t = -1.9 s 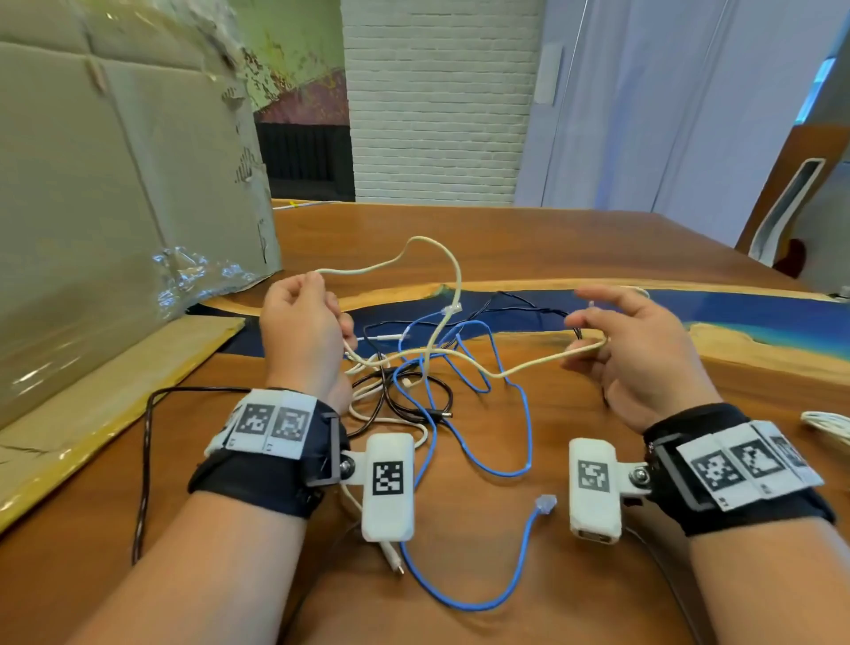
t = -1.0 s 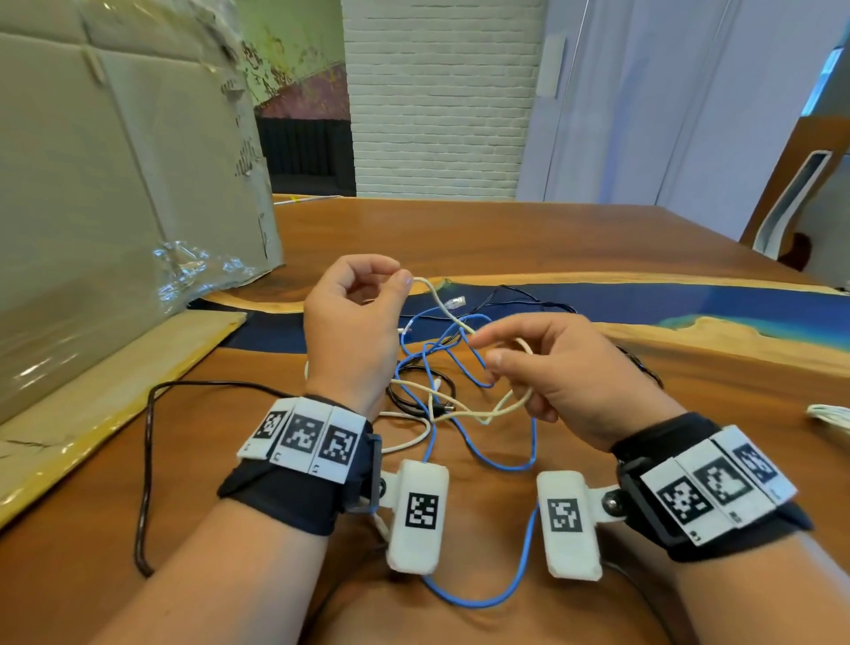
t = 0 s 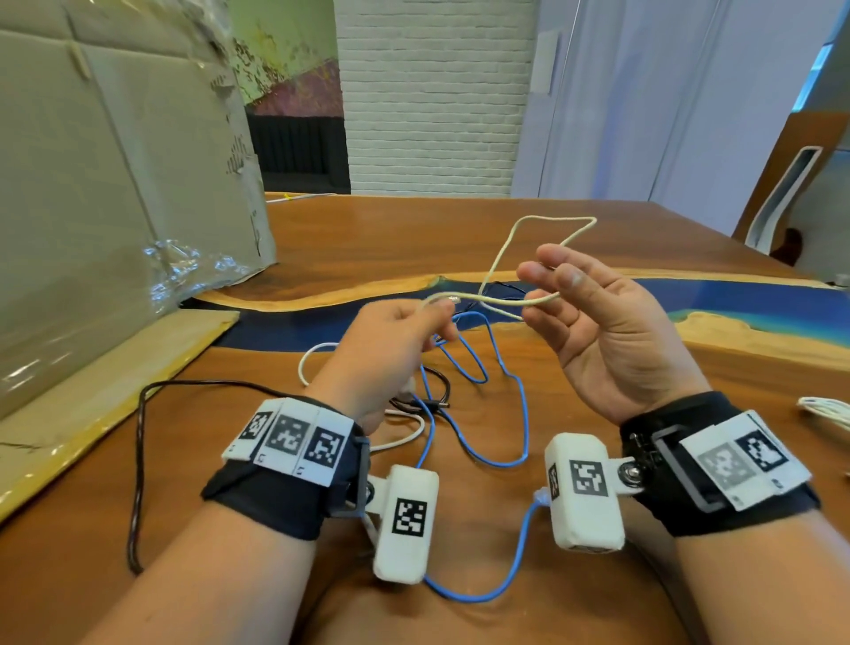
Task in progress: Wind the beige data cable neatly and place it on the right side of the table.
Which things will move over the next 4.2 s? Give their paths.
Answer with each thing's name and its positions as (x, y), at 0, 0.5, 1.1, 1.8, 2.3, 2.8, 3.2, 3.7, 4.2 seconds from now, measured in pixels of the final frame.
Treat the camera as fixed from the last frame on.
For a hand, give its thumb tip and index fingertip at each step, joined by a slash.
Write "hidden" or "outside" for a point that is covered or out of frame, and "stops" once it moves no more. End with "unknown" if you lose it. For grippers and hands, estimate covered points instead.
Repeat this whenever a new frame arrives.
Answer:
beige data cable: (498, 295) (482, 284) (487, 323) (496, 360) (448, 302) (440, 323) (426, 327) (459, 331) (446, 298)
left hand: (445, 305)/(455, 343) (370, 232)/(426, 258) (384, 239)/(422, 213) (476, 324)/(485, 377) (414, 267)/(463, 259) (402, 264)/(423, 238) (414, 271)/(427, 241) (458, 316)/(488, 365) (402, 252)/(447, 243)
right hand: (562, 274)/(544, 251) (538, 268)/(516, 297) (452, 373)/(423, 388) (493, 340)/(493, 360) (518, 305)/(491, 292) (445, 378)/(455, 401) (451, 344)/(461, 366) (489, 311)/(491, 329) (500, 313)/(477, 301)

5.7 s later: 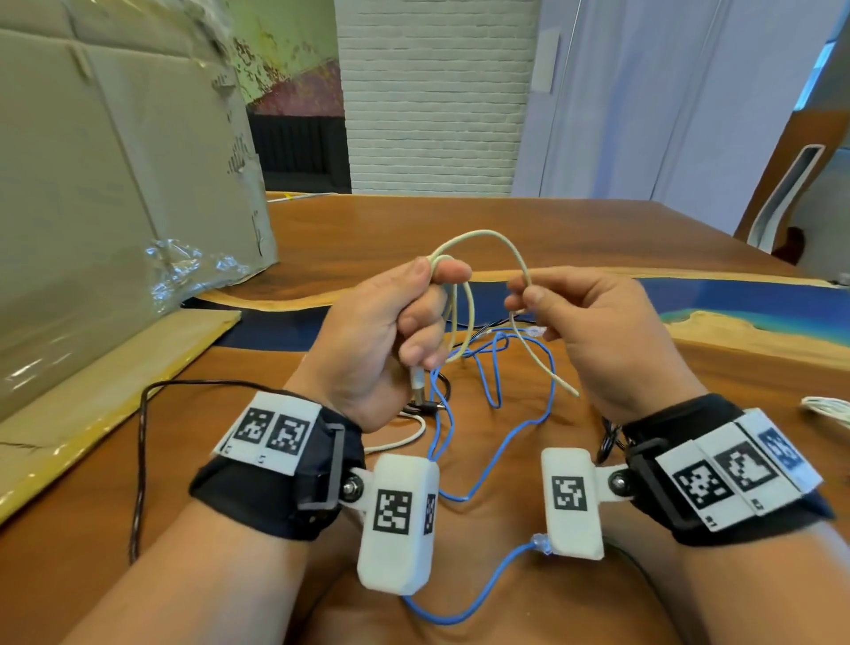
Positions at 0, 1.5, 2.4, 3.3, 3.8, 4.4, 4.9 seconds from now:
beige data cable: (465, 299) (489, 353) (459, 331) (451, 333) (460, 331) (462, 314) (460, 318)
left hand: (426, 261)/(467, 278) (485, 305)/(498, 376) (438, 277)/(452, 334) (428, 274)/(443, 322) (431, 262)/(449, 307) (430, 268)/(456, 316) (440, 292)/(469, 302)
right hand: (528, 291)/(510, 284) (515, 301)/(511, 304) (453, 344)/(445, 354) (493, 312)/(473, 306) (482, 319)/(473, 329) (458, 327)/(452, 328) (478, 310)/(485, 296)

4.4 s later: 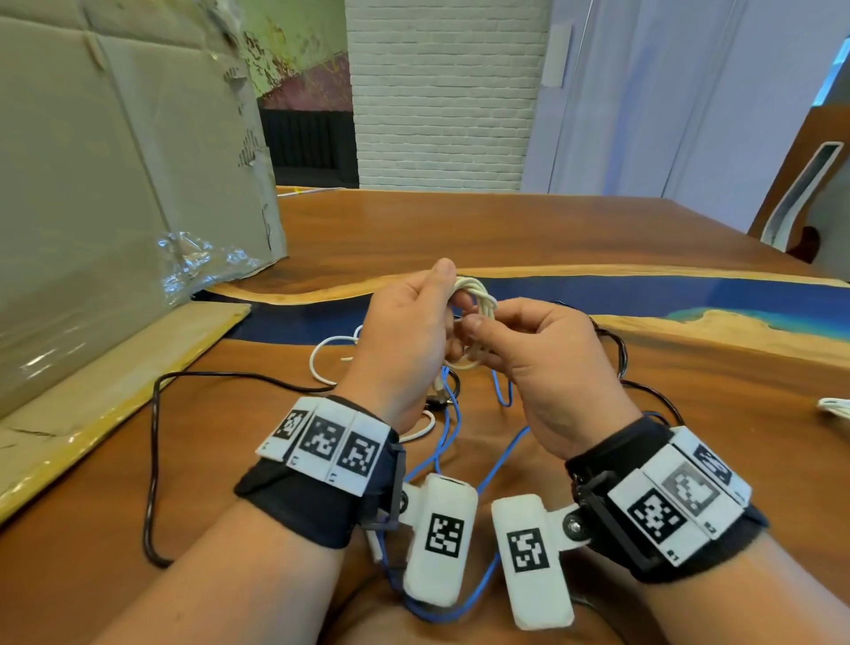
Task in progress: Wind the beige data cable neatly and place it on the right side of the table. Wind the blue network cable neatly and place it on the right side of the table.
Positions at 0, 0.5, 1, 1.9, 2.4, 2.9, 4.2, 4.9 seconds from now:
beige data cable: (474, 309) (472, 313) (467, 301) (476, 284) (516, 253) hidden hidden hidden
blue network cable: (485, 463) (485, 463) (485, 463) (485, 463) (485, 463) (485, 463) (485, 463) (474, 437)
left hand: (443, 262)/(469, 310) (452, 287)/(481, 297) (438, 279)/(473, 276) (445, 264)/(478, 263) (439, 276)/(457, 272) unknown
right hand: (470, 321)/(464, 323) (491, 305)/(498, 291) (471, 332)/(480, 286) (491, 318)/(487, 284) (535, 278)/(538, 247) unknown

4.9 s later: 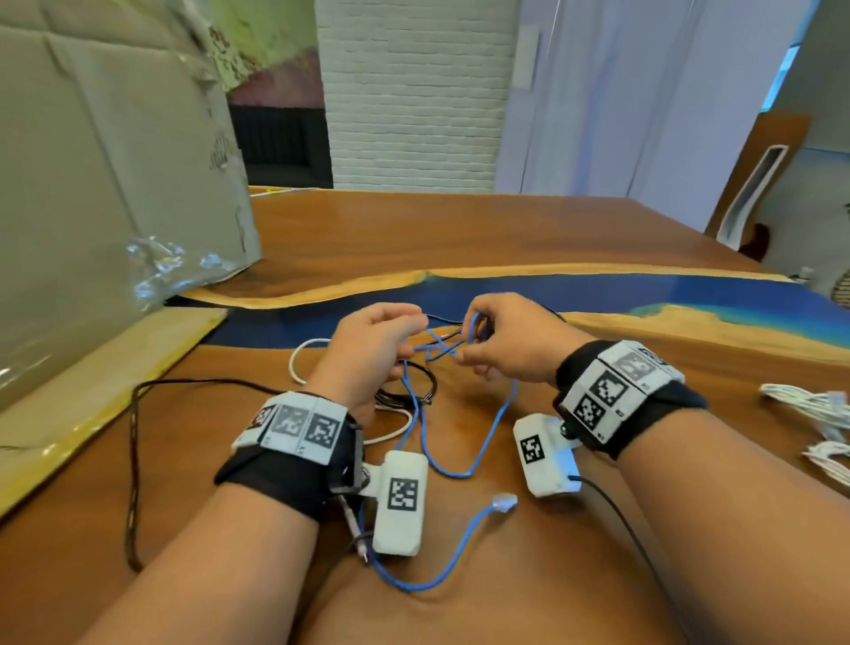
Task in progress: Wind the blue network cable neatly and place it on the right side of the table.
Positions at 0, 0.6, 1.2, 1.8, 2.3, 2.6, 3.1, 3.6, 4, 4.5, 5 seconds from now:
blue network cable: (452, 432) (455, 337) (473, 349) (475, 348) (477, 375) (488, 354) (493, 384) (525, 362) (498, 372) (507, 401) (493, 366)
left hand: (421, 316)/(421, 311) (395, 276)/(406, 262) (431, 281)/(442, 275) (354, 261)/(364, 258) (416, 306)/(458, 278) (386, 273)/(396, 222) (463, 310)/(476, 288) (431, 277)/(416, 323) (379, 244)/(426, 236) (471, 311)/(448, 342) (370, 236)/(392, 256)
right hand: (457, 359)/(471, 343) (543, 317)/(523, 278) (504, 333)/(495, 328) (569, 301)/(548, 295) (564, 265)/(529, 267) (575, 271)/(552, 301) (491, 315)/(479, 291) (632, 247)/(599, 263) (524, 315)/(528, 263) (525, 285)/(511, 305) (558, 298)/(546, 253)

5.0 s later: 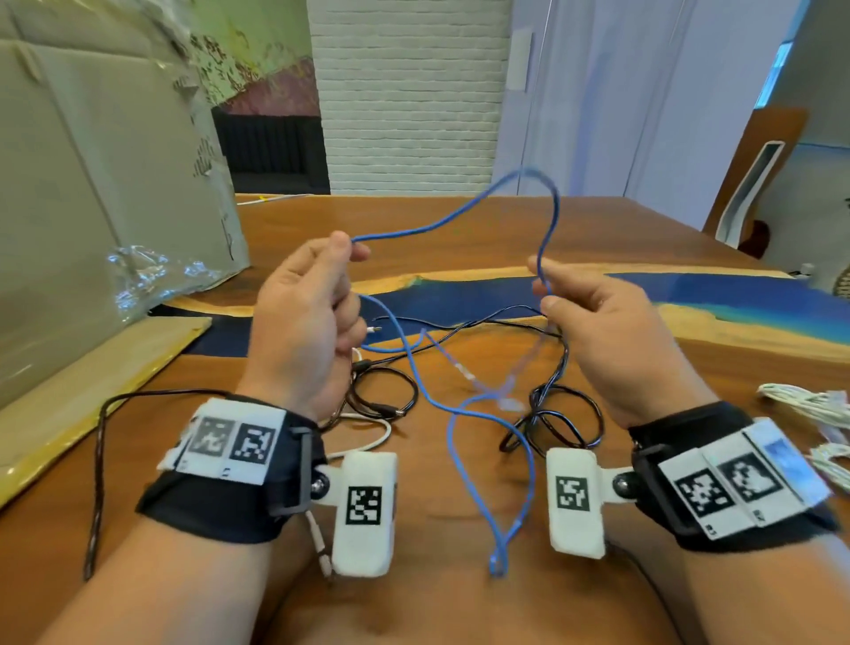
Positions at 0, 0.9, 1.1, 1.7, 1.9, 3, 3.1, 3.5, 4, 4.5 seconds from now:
blue network cable: (471, 372) (457, 300) (481, 370) (476, 373) (481, 374) (487, 355) (479, 356) (475, 327) (413, 365) (495, 357)
left hand: (341, 239)/(364, 260) (316, 221)/(337, 239) (378, 253)/(395, 268) (396, 276)/(404, 296) (412, 289)/(418, 305) (354, 273)/(376, 301) (367, 278)/(392, 305) (359, 240)/(371, 287) (333, 243)/(364, 229) (458, 343)/(485, 390)
right hand: (542, 299)/(529, 253) (533, 315)/(514, 289) (508, 304)/(496, 280) (512, 298)/(484, 271) (517, 281)/(503, 257) (547, 337)/(499, 312) (534, 326)/(485, 273) (463, 337)/(446, 319) (417, 389)/(396, 395) (497, 305)/(512, 331)

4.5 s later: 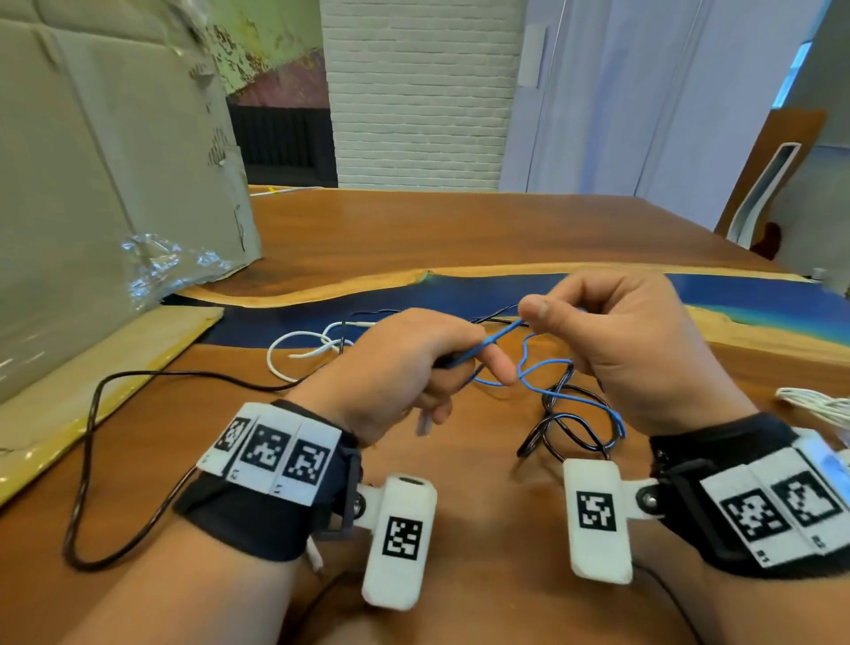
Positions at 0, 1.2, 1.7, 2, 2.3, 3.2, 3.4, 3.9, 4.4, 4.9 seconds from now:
blue network cable: (518, 352) (521, 374) (467, 360) (444, 379) (507, 395) (422, 351) (465, 352) (477, 370) (430, 308) (455, 351)
left hand: (479, 338)/(506, 386) (488, 331)/(509, 364) (393, 249)/(441, 234) (415, 261)/(432, 237) (477, 325)/(485, 370) (410, 262)/(435, 250) (452, 311)/(478, 304) (468, 302)/(494, 356) (368, 239)/(414, 216) (455, 291)/(474, 274)
right hand: (523, 300)/(537, 327) (509, 325)/(517, 343) (483, 349)/(447, 354) (438, 392)/(428, 409) (481, 340)/(509, 345) (439, 392)/(445, 409) (473, 347)/(485, 365) (515, 305)/(513, 304) (468, 367)/(438, 369) (460, 400)/(444, 389)

